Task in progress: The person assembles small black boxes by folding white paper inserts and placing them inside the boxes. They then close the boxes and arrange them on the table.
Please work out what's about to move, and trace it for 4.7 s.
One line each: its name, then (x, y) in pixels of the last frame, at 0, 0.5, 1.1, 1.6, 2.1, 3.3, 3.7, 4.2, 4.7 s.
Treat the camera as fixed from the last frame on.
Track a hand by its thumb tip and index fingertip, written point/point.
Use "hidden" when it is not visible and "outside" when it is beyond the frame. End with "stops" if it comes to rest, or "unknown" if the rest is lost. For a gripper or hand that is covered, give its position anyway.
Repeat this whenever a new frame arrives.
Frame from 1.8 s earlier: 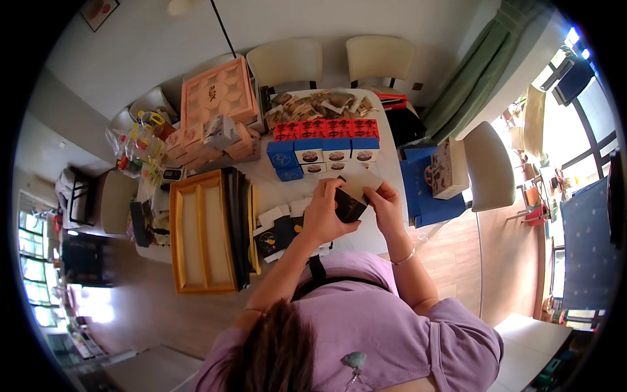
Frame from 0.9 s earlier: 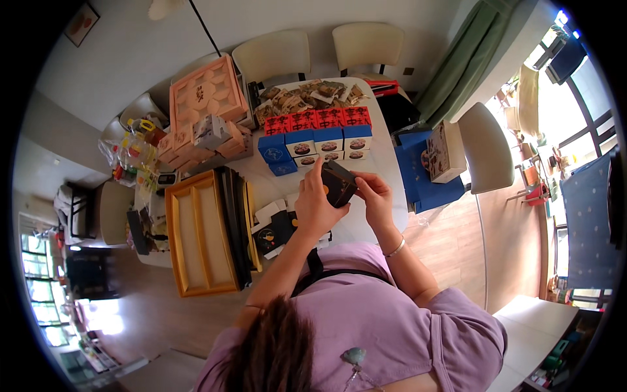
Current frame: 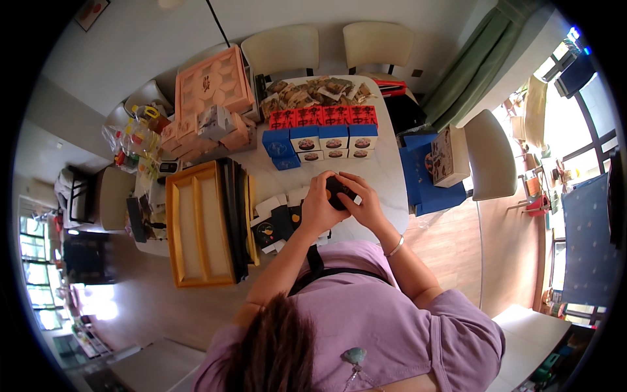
small black box with yellow moon: (339, 193) (348, 188) (357, 165) stops
small black box with yellow moon: (290, 220) (290, 220) (307, 214) (300, 217) (305, 216) (306, 196) (312, 194) (313, 191) (319, 197)
left hand: (349, 209)/(332, 172) (337, 201)/(330, 182) (306, 205)/(301, 195) (299, 232)/(282, 213) (307, 235)/(292, 212) (286, 189)/(302, 188) (295, 186)/(309, 175) (325, 206)/(311, 179) (335, 210)/(320, 180)
right hand: (340, 195)/(339, 177) (359, 195)/(360, 184) (358, 186)/(359, 192) (315, 218)/(318, 221) (312, 210)/(317, 207) (336, 194)/(332, 195) (327, 198)/(328, 187) (355, 185)/(338, 183) (356, 185)/(345, 179)

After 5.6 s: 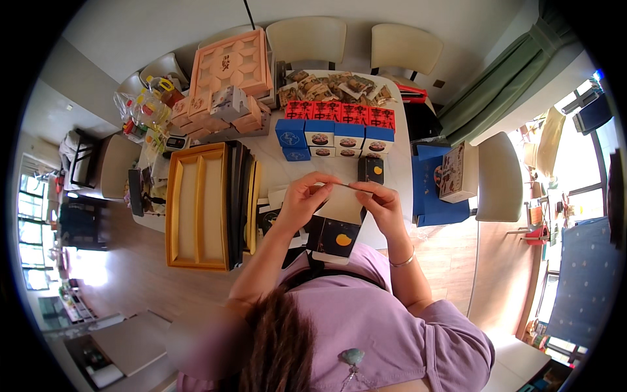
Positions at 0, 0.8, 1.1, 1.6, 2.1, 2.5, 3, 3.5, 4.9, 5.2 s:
small black box with yellow moon: (334, 230) (349, 202) (347, 202) (348, 201) (345, 195) (346, 196) (342, 197) (338, 198) (340, 209) (344, 212)
left hand: (329, 191)/(334, 178) (358, 221)/(334, 169) (353, 219)/(335, 178) (349, 217)/(341, 179) (346, 214)/(330, 166) (349, 216)/(333, 168) (347, 216)/(344, 172) (347, 215)/(333, 179) (331, 193)/(339, 199) (335, 196)/(339, 200)
right hand: (358, 195)/(352, 185) (374, 177)/(377, 169) (371, 184)/(370, 170) (364, 190)/(359, 176) (369, 186)/(365, 184) (365, 191)/(365, 189) (357, 195)/(358, 188) (348, 204)/(351, 192) (352, 214)/(352, 197) (363, 197)/(355, 194)

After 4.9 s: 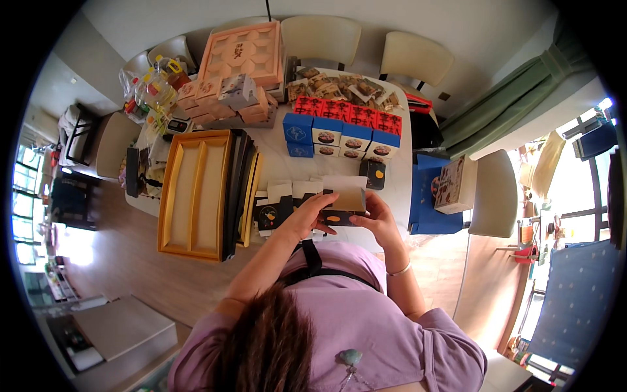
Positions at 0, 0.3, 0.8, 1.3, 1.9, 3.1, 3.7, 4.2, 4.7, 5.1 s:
small black box with yellow moon: (342, 209) (345, 212) (339, 239) (347, 215) (353, 206) (352, 200) (343, 198) (343, 200) (337, 204) (336, 189)
left hand: (335, 191)/(341, 198) (338, 195)/(341, 200) (333, 200)/(337, 191) (341, 209)/(328, 177) (350, 227)/(343, 187) (343, 219)/(340, 177) (340, 214)/(339, 179) (339, 227)/(333, 178) (327, 226)/(327, 181) (330, 214)/(325, 179)
right hand: (353, 215)/(355, 198) (365, 199)/(358, 195) (356, 208)/(349, 201) (371, 195)/(372, 185) (360, 197)/(360, 186) (362, 198)/(361, 195) (347, 208)/(350, 195) (361, 198)/(356, 189) (353, 204)/(347, 197) (366, 197)/(366, 189)

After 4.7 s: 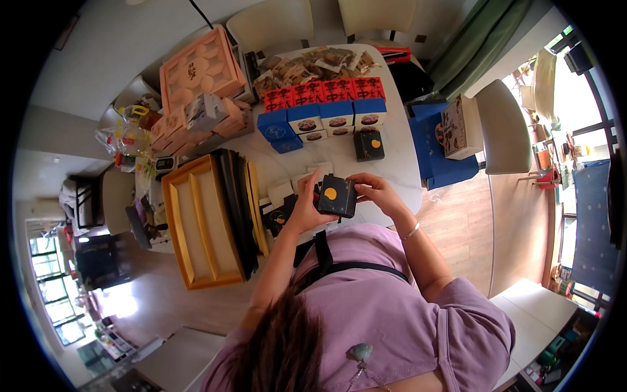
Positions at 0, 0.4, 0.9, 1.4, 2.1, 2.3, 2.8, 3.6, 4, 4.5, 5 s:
small black box with yellow moon: (336, 196) (333, 176) (339, 185) (333, 151) stops
stack of flat black and white box blanks: (280, 216) (280, 216) (280, 216) (280, 216) (280, 216) (280, 216) (286, 216) (284, 207) (287, 213) (291, 220) (248, 218)
left hand: (336, 215)/(322, 170) (338, 200)/(321, 166) (333, 198)/(344, 166) (315, 180)/(315, 175) (305, 218)/(270, 203) (300, 217)/(270, 205) (299, 218)/(285, 206) (294, 209)/(271, 204) (291, 214)/(270, 212) (291, 219)/(288, 219) (248, 215)/(242, 214)
right hand: (356, 184)/(348, 179) (369, 171)/(367, 162) (353, 192)/(349, 170) (349, 171)/(344, 173) (331, 174)/(326, 173) (319, 196)/(316, 198) (300, 217)/(307, 213) (330, 197)/(337, 197) (332, 194)/(338, 195) (336, 197)/(342, 196) (336, 198)/(336, 197)

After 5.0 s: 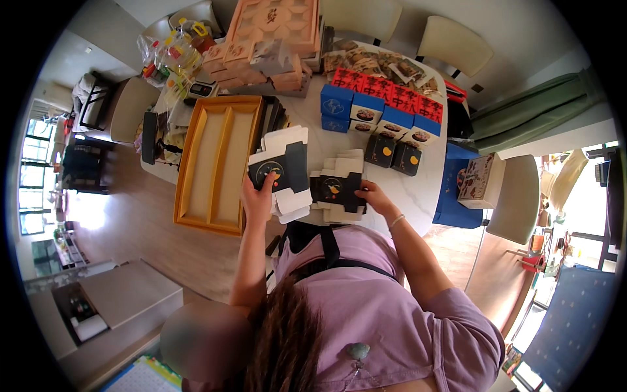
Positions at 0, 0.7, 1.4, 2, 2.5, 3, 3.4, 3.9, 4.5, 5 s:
small black box with gold circle design: (340, 191) (355, 183) (331, 183) (362, 182) (374, 177) (389, 187) (389, 197) (390, 188) stops
stack of flat black and white box blanks: (279, 173) (304, 184) stops
left hand: (273, 172)/(267, 168) (297, 180)/(286, 166) (290, 168)/(299, 168) (360, 168)/(364, 161) (370, 170)/(363, 147) (388, 188)/(386, 160) (389, 183)/(383, 154) (396, 208)/(389, 157) (388, 212)/(385, 160) (384, 211)/(386, 164)
right hand: (354, 193)/(354, 192) (370, 189)/(369, 189) (350, 186)/(345, 182) (366, 189)/(382, 162) (385, 186)/(384, 163) (416, 173)/(406, 168) (409, 177)/(403, 174) (414, 174)/(407, 171) (408, 181)/(408, 162) (422, 177)/(406, 168)

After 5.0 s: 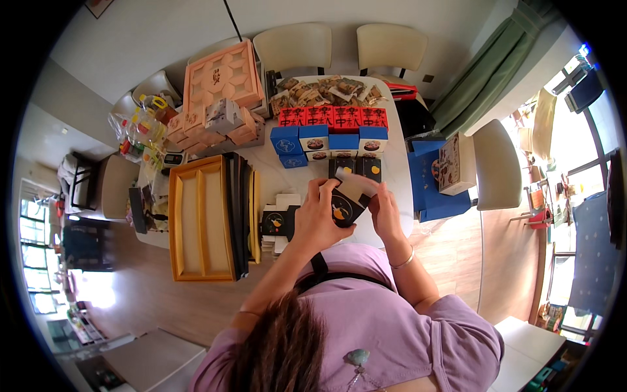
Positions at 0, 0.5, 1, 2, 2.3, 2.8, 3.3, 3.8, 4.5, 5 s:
left hand: (350, 225)/(335, 182) (351, 218)/(333, 170) (352, 214)/(332, 172) (347, 213)/(337, 177) (344, 221)/(346, 183) (346, 200)/(335, 183) (314, 184)/(338, 185) (338, 198)/(343, 199) (361, 228)/(338, 185) (351, 225)/(339, 187)
right hand: (374, 183)/(358, 179) (371, 182)/(365, 181) (365, 181)/(365, 181) (353, 202)/(352, 188) (352, 204)/(354, 188) (355, 209)/(356, 185) (359, 212)/(361, 189) (364, 197)/(360, 192) (365, 193)/(361, 192) (369, 190)/(366, 183)

